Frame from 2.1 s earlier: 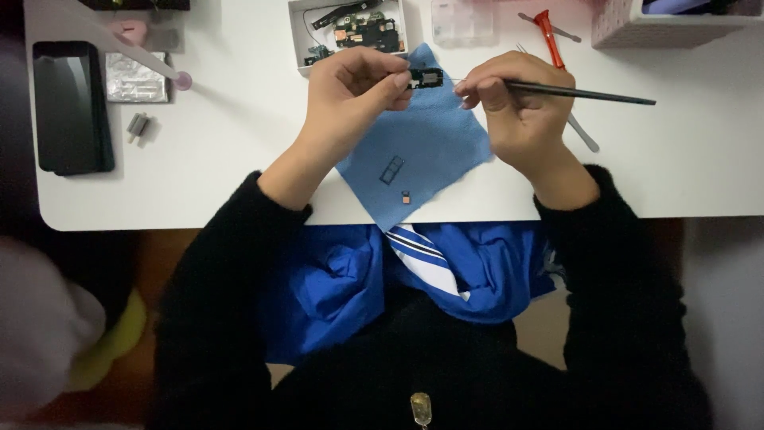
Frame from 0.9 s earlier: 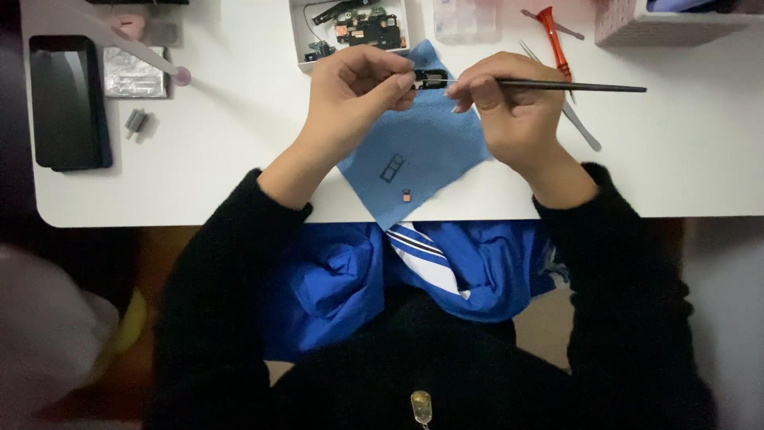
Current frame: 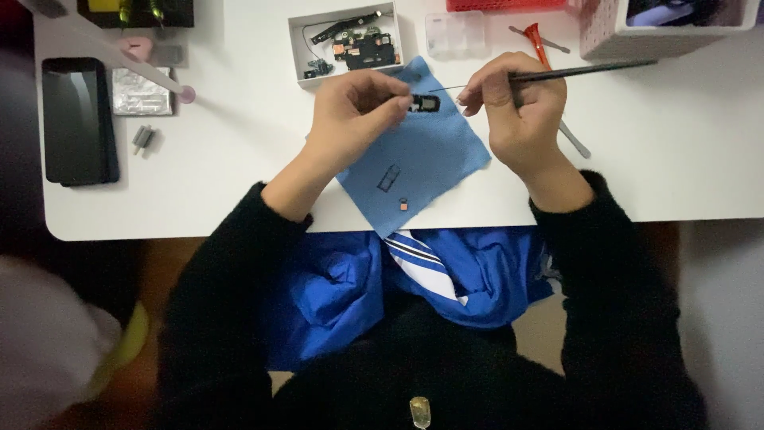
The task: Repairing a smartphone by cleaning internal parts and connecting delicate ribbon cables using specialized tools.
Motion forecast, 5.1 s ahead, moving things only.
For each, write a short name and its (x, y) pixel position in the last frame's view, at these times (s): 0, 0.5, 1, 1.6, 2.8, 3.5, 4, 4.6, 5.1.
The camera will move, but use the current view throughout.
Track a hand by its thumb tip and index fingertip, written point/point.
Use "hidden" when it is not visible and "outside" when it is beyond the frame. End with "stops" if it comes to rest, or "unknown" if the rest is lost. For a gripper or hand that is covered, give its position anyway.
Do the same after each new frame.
black phone speaker module: (421, 104) (425, 112) (426, 125) (424, 122) stops
long black-handled tool with thin tip: (540, 75) (536, 54) (532, 45) (507, 55) (491, 59) (488, 60) (493, 54) (496, 44) (500, 43)
left hand: (408, 102)/(407, 93) (417, 124)/(423, 99) (415, 143)/(418, 118) (398, 125)/(406, 116) (408, 124)/(401, 123) (410, 120)/(400, 120) (406, 123)/(401, 118) stops
right hand: (487, 74)/(468, 88) (491, 51)/(472, 79) (491, 44)/(471, 71) (477, 55)/(460, 93) (458, 64)/(454, 98) (455, 68)/(453, 106) (460, 53)/(459, 100) (465, 48)/(462, 94) (473, 37)/(465, 87)

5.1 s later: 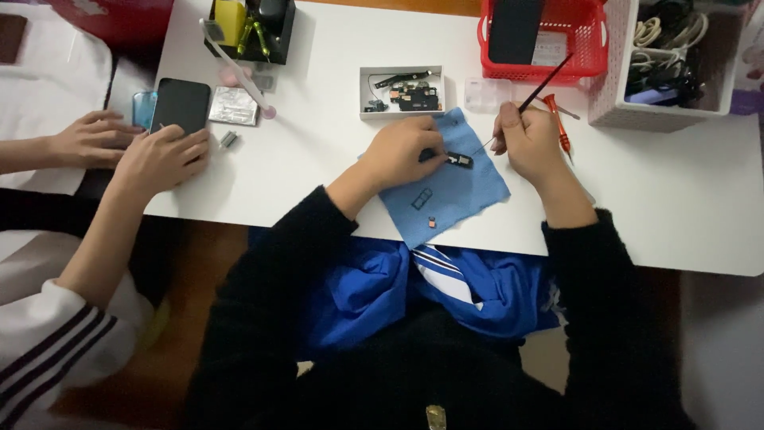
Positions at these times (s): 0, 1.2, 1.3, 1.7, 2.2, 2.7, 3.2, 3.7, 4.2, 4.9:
long black-handled tool with thin tip: (525, 104) (530, 100) (532, 98) (522, 106) (513, 108) (513, 108) (542, 95) (543, 95) (524, 101) (519, 114)
left hand: (440, 160)/(438, 155) (442, 161)/(438, 154) (441, 159)/(439, 154) (433, 155)/(441, 146) (430, 153)/(436, 146) (432, 160)/(441, 154) (441, 153)/(440, 152) (443, 142)/(435, 145) stops
right hand: (505, 97)/(494, 134) (514, 102)/(506, 118) (517, 102)/(507, 117) (499, 105)/(489, 121) (491, 108)/(484, 121) (490, 112)/(483, 123) (525, 94)/(513, 107) (527, 96)/(513, 110) (500, 104)/(493, 116) (485, 128)/(488, 123)

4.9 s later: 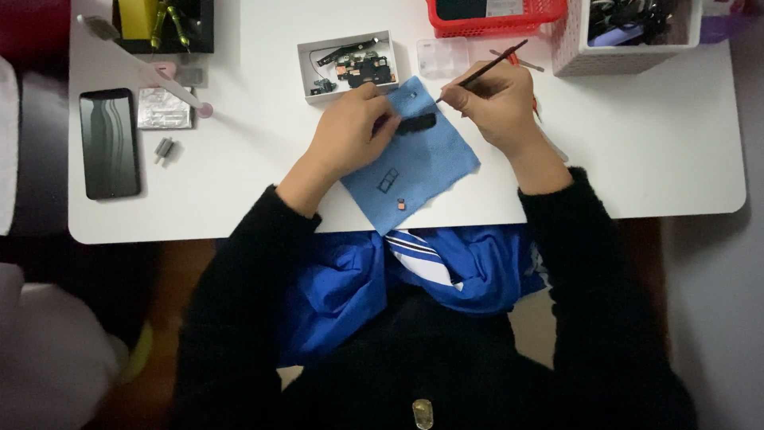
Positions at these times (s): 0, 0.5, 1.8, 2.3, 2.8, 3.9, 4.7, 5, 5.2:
black phone speaker module: (414, 123) (419, 143) (357, 61) (361, 65) hidden hidden hidden hidden hidden
long black-handled tool with thin tip: (475, 75) (477, 80) (460, 69) (459, 71) (462, 67) (454, 72) stops
left hand: (396, 119)/(385, 122) (403, 122)/(389, 129) (338, 65)/(346, 62) (350, 71)/(358, 63) (394, 135)/(389, 112) (377, 181)/(390, 175) (394, 183)/(399, 169) (392, 218)/(390, 214) (377, 205)/(389, 201)
right hand: (441, 96)/(443, 90) (447, 80)/(470, 107) (449, 72)/(448, 98) (448, 74)/(447, 98) (452, 74)/(448, 92) (445, 80)/(443, 104) stops

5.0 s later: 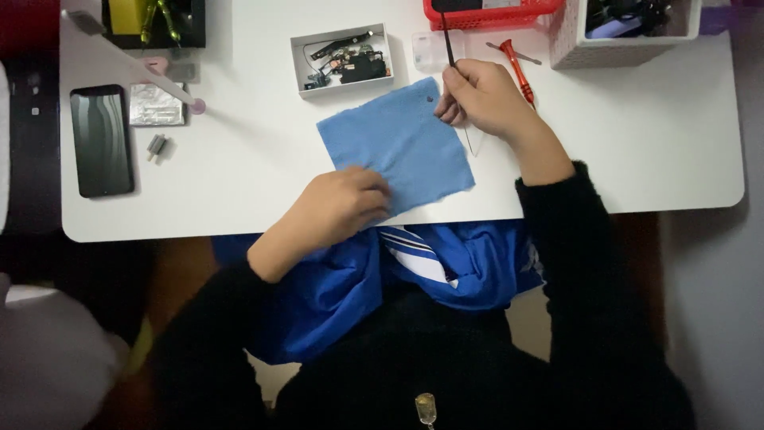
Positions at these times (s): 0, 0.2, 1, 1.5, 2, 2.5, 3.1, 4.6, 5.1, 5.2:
long black-handled tool with thin tip: (454, 68) (453, 68) (459, 66) (459, 67) (527, 25) (527, 43) (526, 46) (132, 175) (134, 179) (139, 172)
left hand: (387, 214)/(385, 210) (372, 201)/(384, 197) (414, 106)/(421, 106) (356, 68)/(366, 64) (396, 162)/(411, 127) (397, 192)/(397, 154) (391, 181)/(392, 153) (133, 197)/(136, 189) stops
right hand: (443, 72)/(443, 100) (442, 72)/(442, 98) (451, 70)/(454, 97) (453, 69)/(453, 100) (523, 12)/(506, 38) (518, 32)/(502, 57) (517, 36)/(504, 58) (557, 19)/(543, 35) (526, 29)/(513, 44) (520, 31)/(509, 49)

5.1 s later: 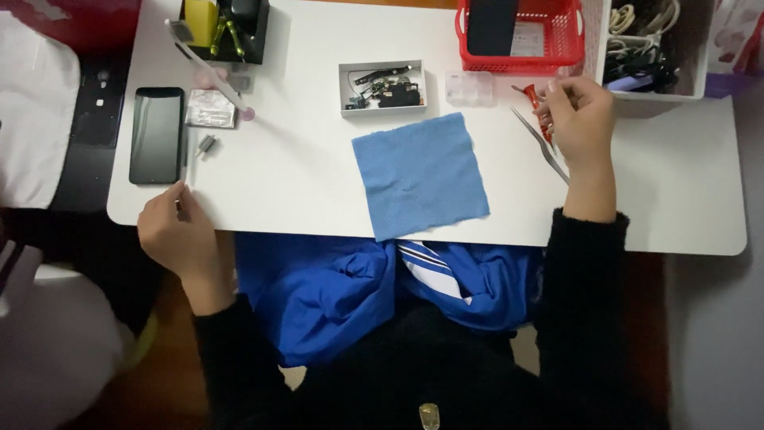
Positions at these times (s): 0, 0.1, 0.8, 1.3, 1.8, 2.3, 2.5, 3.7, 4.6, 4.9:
left hand: (182, 190)/(182, 184) (183, 189)/(181, 184) (244, 186)/(238, 182) (404, 216)/(397, 157) (401, 237)/(389, 147) (403, 236)/(396, 148) (403, 238)/(397, 147) (428, 232)/(409, 144) stops
right hand: (552, 81)/(539, 93) (546, 82)/(535, 97) (534, 91)/(524, 100) (446, 171)/(450, 147) (429, 212)/(426, 160) (437, 208)/(437, 163) (436, 211)/(430, 172) (419, 205)/(421, 146) stops

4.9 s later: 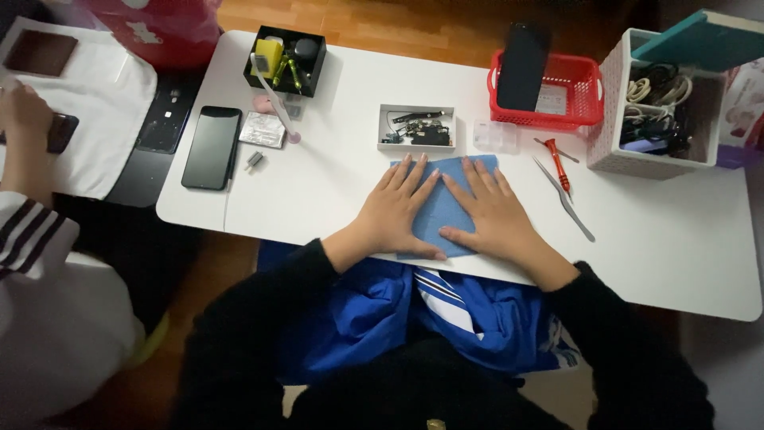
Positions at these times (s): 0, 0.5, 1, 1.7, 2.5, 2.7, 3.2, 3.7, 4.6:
white box of phone parts: (417, 128) (417, 128) (417, 128) (443, 135) (604, 212) (645, 205) (635, 194) (642, 194) (655, 196)
left hand: (447, 260)/(437, 173) (443, 249)/(425, 168) (428, 205)/(426, 161) (409, 154)/(407, 156) (474, 241)/(457, 176) (462, 237)/(445, 171) (459, 238)/(446, 169) (457, 241)/(445, 168) (451, 231)/(440, 166)
right hand: (437, 232)/(446, 177) (438, 231)/(464, 169) (448, 219)/(473, 167) (476, 193)/(489, 158) (631, 237)/(631, 244) (675, 236)/(672, 232) (658, 221)/(661, 217) (655, 220)/(668, 210) (535, 27)/(526, 21)

